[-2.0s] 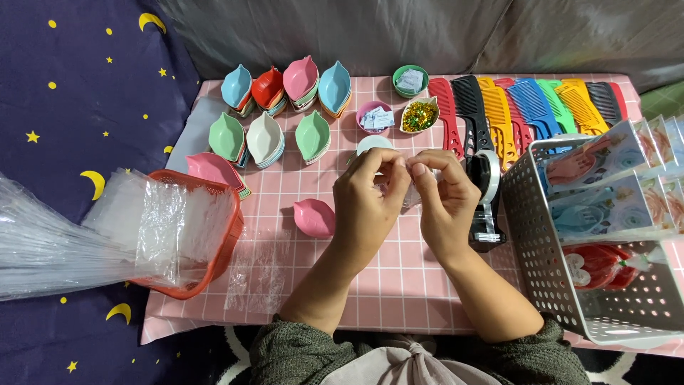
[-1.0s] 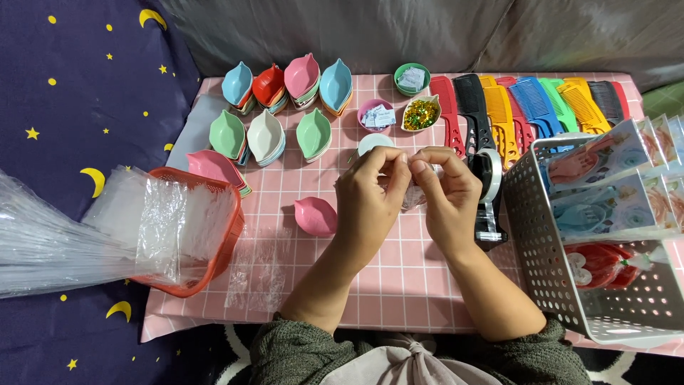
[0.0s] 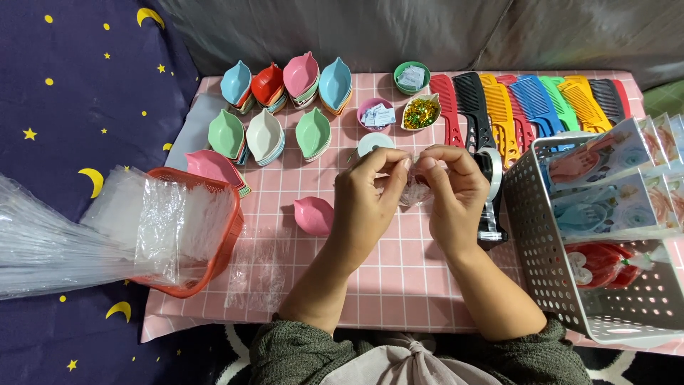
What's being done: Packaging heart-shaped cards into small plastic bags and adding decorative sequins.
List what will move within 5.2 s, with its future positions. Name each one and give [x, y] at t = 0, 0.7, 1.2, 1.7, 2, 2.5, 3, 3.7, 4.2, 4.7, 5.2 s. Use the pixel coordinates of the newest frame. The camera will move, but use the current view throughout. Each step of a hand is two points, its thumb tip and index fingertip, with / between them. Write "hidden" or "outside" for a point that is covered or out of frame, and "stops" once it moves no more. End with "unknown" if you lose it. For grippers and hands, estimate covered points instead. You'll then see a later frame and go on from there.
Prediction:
clear bag with pink dish and heart card: [414, 189] [413, 190] [417, 191] [411, 190] [408, 188] [406, 184] [423, 182] [418, 189] [331, 178] [320, 182] [326, 194]
black-handled cutting pliers: [340, 184] [340, 184] [340, 184] [340, 184] [340, 184] [340, 184] [340, 184] [340, 184] [340, 184] [355, 197] [371, 188]
left hand: [404, 160]/[409, 159] [403, 157]/[406, 162] [409, 164]/[410, 160] [402, 156]/[404, 157] [398, 153]/[400, 156] [396, 153]/[397, 156] [406, 158]/[413, 154] [432, 159]/[448, 144] [313, 141]/[326, 139] [299, 145]/[311, 144] [321, 154]/[327, 157]
right hand: [424, 157]/[419, 156] [415, 165]/[414, 162] [414, 161]/[408, 157] [418, 160]/[418, 157] [417, 162]/[415, 156] [420, 162]/[410, 156] [412, 160]/[418, 161] [430, 145]/[435, 144] [385, 181]/[386, 173] [360, 216]/[370, 184] [364, 195]/[381, 193]

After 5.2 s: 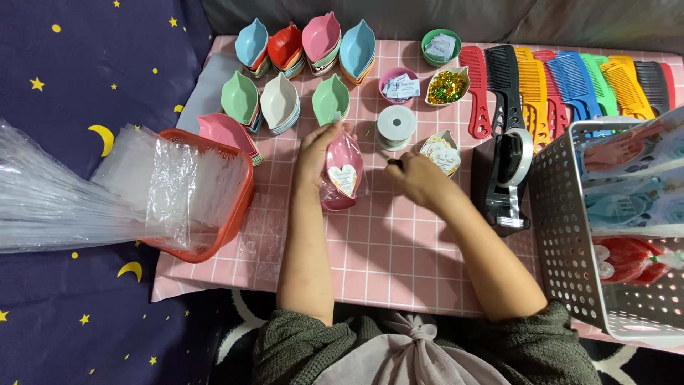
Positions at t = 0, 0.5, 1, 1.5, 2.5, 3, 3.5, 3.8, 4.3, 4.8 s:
clear bag with pink dish and heart card: [343, 168] [360, 170] [353, 169] stops
black-handled cutting pliers: [393, 164] [391, 156] [384, 155] [382, 152] [382, 151] [381, 146] [378, 144] [381, 156] stops
left hand: [341, 125]/[347, 128] [368, 132]/[371, 133] [352, 127]/[356, 131] [352, 129]/[355, 133] [358, 131]/[361, 134] [357, 131]/[360, 134] [349, 130]/[354, 131] stops
right hand: [382, 171]/[399, 170] [389, 149]/[387, 164] [374, 150]/[373, 166] [378, 151]/[376, 167] [379, 148]/[381, 172] [381, 149]/[382, 166] [379, 148]/[381, 166] [380, 143]/[373, 163] stops

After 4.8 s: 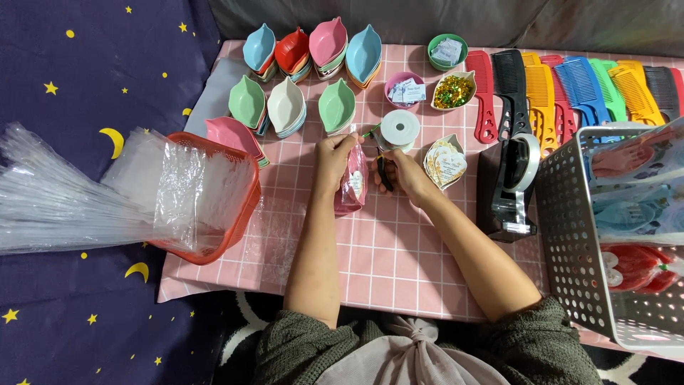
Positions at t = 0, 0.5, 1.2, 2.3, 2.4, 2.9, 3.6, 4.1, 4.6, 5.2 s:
black-handled cutting pliers: [383, 164] [383, 163] [384, 163] [382, 164] [382, 163] [382, 165] [381, 162] [378, 150] stops

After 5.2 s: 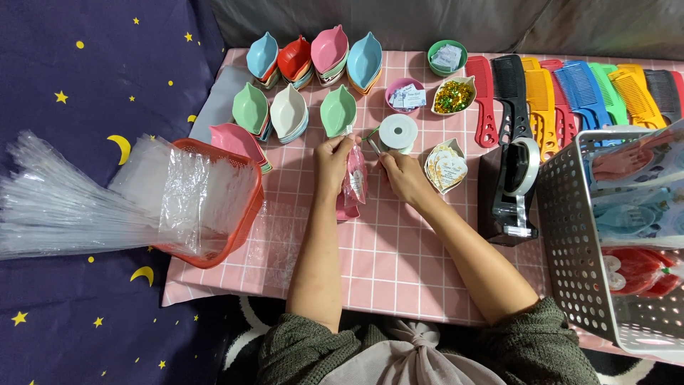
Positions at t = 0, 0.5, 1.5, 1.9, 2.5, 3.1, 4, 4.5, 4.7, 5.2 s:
clear bag with pink dish and heart card: [356, 176] [356, 177] [356, 178] [355, 176] [355, 173] [400, 179] [456, 168] [450, 166] [448, 160] [445, 170]
black-handled cutting pliers: [377, 152] [378, 153] [378, 151] [377, 152] [375, 171] [388, 171] [433, 173] stops
green twist tie: [369, 136] [369, 136] [369, 136] [366, 136] [361, 133] [421, 135] [463, 134] [462, 133] hidden hidden
left hand: [354, 135]/[359, 136] [354, 134]/[359, 136] [354, 135]/[359, 137] [351, 132]/[355, 134] [352, 131]/[356, 131] [409, 133]/[417, 133] [454, 130]/[459, 126] [452, 131]/[457, 121] [452, 133]/[456, 120] [446, 129]/[448, 123]
right hand: [379, 156]/[378, 175] [376, 157]/[380, 169] [382, 153]/[381, 174] [376, 159]/[383, 167] [371, 177]/[384, 168] [427, 135]/[427, 132] [460, 138]/[461, 135] [464, 137]/[465, 135] [463, 134]/[464, 138] [460, 133]/[459, 138]

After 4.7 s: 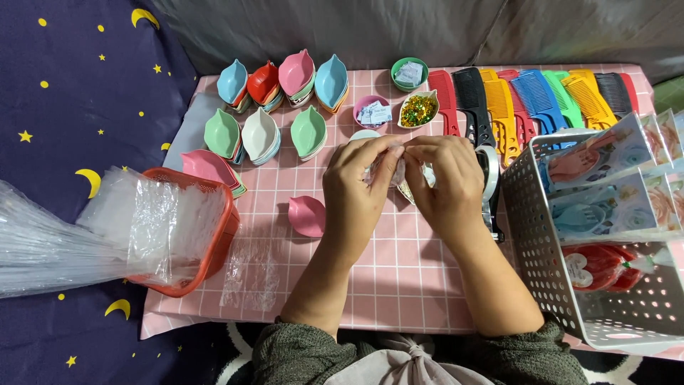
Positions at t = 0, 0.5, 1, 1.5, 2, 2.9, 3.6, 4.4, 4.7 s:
clear bag with pink dish and heart card: [398, 174] [395, 185] [389, 176] [394, 171] [413, 183] [415, 185] [409, 185] [399, 206] [403, 208]
green twist tie: hidden hidden hidden [394, 149] [414, 154] [420, 163] [410, 161] [401, 157] [398, 158]
left hand: [398, 149]/[400, 137] [393, 146]/[394, 140] [384, 147]/[386, 139] [384, 143]/[387, 139] [414, 159]/[410, 149] [407, 161]/[414, 159] [402, 155]/[413, 154] [390, 151]/[379, 134] [386, 151]/[378, 137]
right hand: [410, 149]/[410, 153] [406, 149]/[404, 153] [402, 150]/[399, 153] [404, 148]/[403, 150] [423, 148]/[420, 148] [418, 151]/[423, 146] [409, 159]/[408, 152] [404, 161]/[406, 157] [404, 165]/[402, 161]

